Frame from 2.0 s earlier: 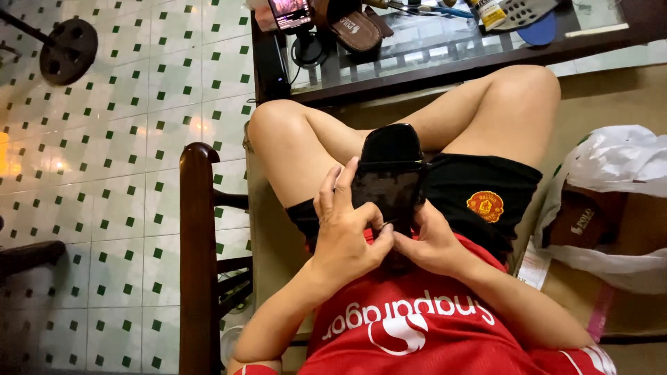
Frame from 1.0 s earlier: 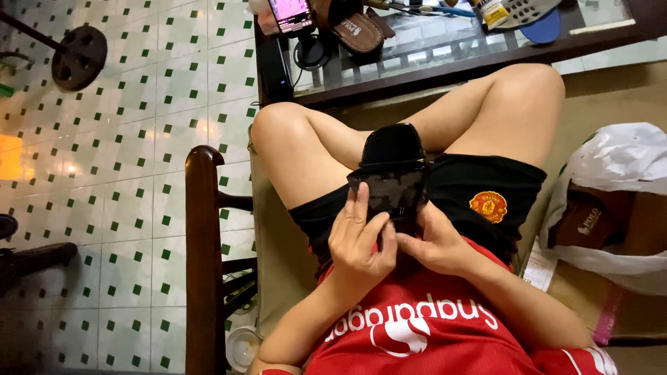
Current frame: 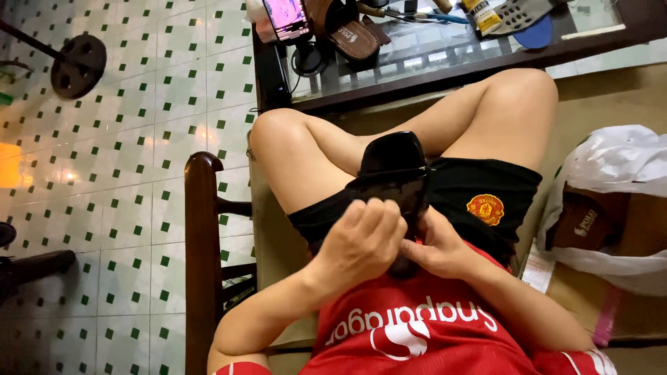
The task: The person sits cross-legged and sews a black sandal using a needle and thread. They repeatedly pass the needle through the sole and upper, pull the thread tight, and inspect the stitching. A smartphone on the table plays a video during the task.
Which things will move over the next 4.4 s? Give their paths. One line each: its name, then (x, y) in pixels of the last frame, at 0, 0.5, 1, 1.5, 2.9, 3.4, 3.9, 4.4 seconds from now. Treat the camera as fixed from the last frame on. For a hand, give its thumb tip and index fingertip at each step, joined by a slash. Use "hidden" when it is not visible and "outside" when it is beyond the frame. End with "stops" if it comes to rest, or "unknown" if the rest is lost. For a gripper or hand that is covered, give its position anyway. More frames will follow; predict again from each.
black sandal: (394, 194) (398, 195) (398, 190) (396, 198) (410, 187) (418, 176) (424, 173) (427, 172)
black thread with needle: hidden hidden hidden (368, 196) (192, 305) (318, 203) (272, 253) (273, 250)
left hand: (400, 222)/(393, 215) (403, 228)/(400, 235) (399, 212)/(397, 221) (342, 168)/(355, 168) outside (296, 312)/(301, 245) (374, 197)/(390, 205) (398, 207)/(399, 241)
right hand: (392, 247)/(388, 223) (397, 245)/(388, 228) (393, 238)/(386, 221) (393, 242)/(388, 218) (408, 230)/(403, 200) (411, 227)/(409, 192) (406, 223)/(414, 199) (406, 221)/(416, 197)

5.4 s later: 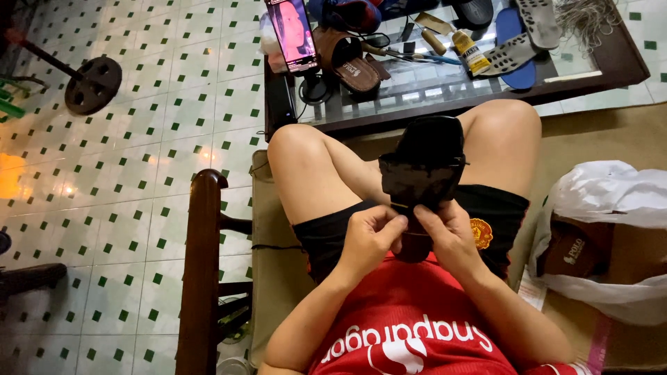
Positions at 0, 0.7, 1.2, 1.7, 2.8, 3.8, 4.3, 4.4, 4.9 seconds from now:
black sandal: (421, 186) (417, 189) (417, 193) (416, 191) (406, 195) (415, 190) (414, 190) (415, 190) (409, 197)
left hand: (403, 221)/(406, 233) (400, 225)/(396, 243) (393, 212)/(405, 210) (395, 207)/(400, 209) (399, 228)/(389, 231) (405, 216)/(402, 212) (399, 219)/(402, 211) (398, 220)/(402, 211) (396, 210)/(404, 214)
right hand: (422, 213)/(417, 203) (406, 219)/(410, 206) (404, 227)/(407, 211) (405, 228)/(409, 209) (401, 233)/(403, 215) (419, 211)/(409, 204) (419, 212)/(408, 198) (419, 211)/(408, 197) (418, 219)/(405, 203)

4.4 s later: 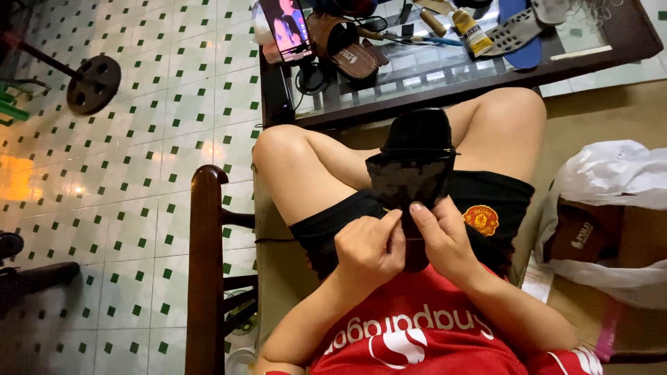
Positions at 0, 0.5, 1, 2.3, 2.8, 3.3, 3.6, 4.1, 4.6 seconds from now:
black sandal: (413, 185) (407, 193) (412, 188) (408, 189) (407, 190) (443, 173) (454, 168) (434, 179) (432, 181)
black thread with needle: (279, 240) (277, 239) (278, 243) (345, 191) (246, 198) (259, 306) (338, 269) (281, 253) (288, 251)
left hand: (395, 218)/(398, 209) (391, 209)/(400, 213) (408, 219)/(408, 209) (303, 166)/(304, 151) (55, 133)/(108, 107) (109, 244)/(108, 258) (218, 281)/(205, 249) (418, 216)/(393, 203) (409, 210)/(410, 236)
right hand: (418, 207)/(405, 193) (416, 215)/(402, 200) (421, 213)/(407, 212) (417, 210)/(407, 198) (415, 212)/(406, 200) (449, 195)/(438, 184) (456, 192)/(446, 175) (435, 206)/(425, 183) (430, 205)/(424, 194)

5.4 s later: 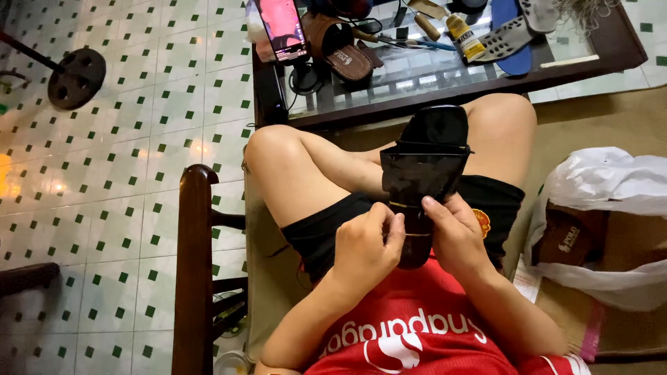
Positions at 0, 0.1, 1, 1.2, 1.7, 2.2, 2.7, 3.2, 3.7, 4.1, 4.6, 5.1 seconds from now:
black sandal: (424, 182) (424, 182) (424, 185) (421, 187) (423, 186) (415, 190) (417, 189) (435, 181) (431, 188) (428, 188) (421, 192) (415, 192)
black thread with needle: (279, 251) (279, 251) (281, 252) (284, 252) (282, 255) (282, 254) (284, 257) (288, 252) (291, 252) (286, 251) (286, 252) (292, 246)
left hand: (400, 218)/(391, 230) (402, 215)/(391, 231) (389, 209)/(391, 197) (402, 211)/(407, 205) (400, 207)/(398, 209) (402, 229)/(391, 216) (397, 224)/(391, 218) (413, 208)/(406, 209) (408, 212)/(410, 212) (401, 218)/(406, 211) (391, 207)/(407, 212) (411, 223)/(400, 215)
right hand: (430, 203)/(420, 186) (432, 202)/(422, 185) (407, 221)/(416, 195) (400, 227)/(411, 197) (402, 228)/(413, 202) (400, 230)/(407, 203) (408, 234)/(411, 205) (427, 215)/(423, 199) (425, 213)/(417, 201) (426, 214)/(419, 197) (420, 223)/(411, 207) (411, 220)/(402, 203)

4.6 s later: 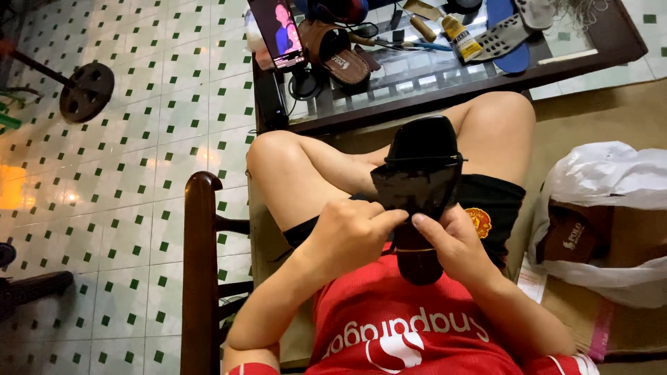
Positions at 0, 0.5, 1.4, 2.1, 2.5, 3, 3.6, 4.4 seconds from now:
black thread with needle: (285, 254) (291, 249) (283, 259) (284, 259) (287, 258) (286, 258) (284, 257) (399, 214)
left hand: (386, 208)/(403, 213) (407, 224)/(397, 216) (396, 219)/(394, 214) (392, 215)/(390, 214) (401, 219)/(408, 224) (402, 227)/(415, 210) (394, 213)/(404, 213) (402, 189)/(404, 190)

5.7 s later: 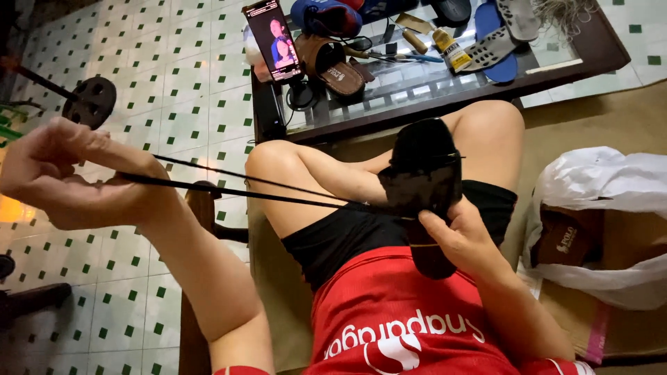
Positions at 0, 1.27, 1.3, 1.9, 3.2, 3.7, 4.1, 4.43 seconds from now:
black sandal: (424, 193) (441, 178) (440, 178) (438, 178) (436, 181) stops
black thread with needle: (255, 190) hidden hidden (266, 286) stops
left hand: (60, 136)/(63, 133) (259, 268)/(248, 244) (270, 251)/(262, 233) (400, 195)/(403, 227) (410, 217)/(406, 234) (408, 218)/(405, 240) (407, 222)/(404, 242) (411, 226)/(405, 247)
right hand: (425, 217)/(424, 209) (439, 202)/(432, 185) (438, 203)/(431, 185) (433, 204)/(427, 186) (433, 207)/(433, 190) (433, 206)/(430, 187) (417, 217)/(426, 190) (418, 217)/(427, 194)

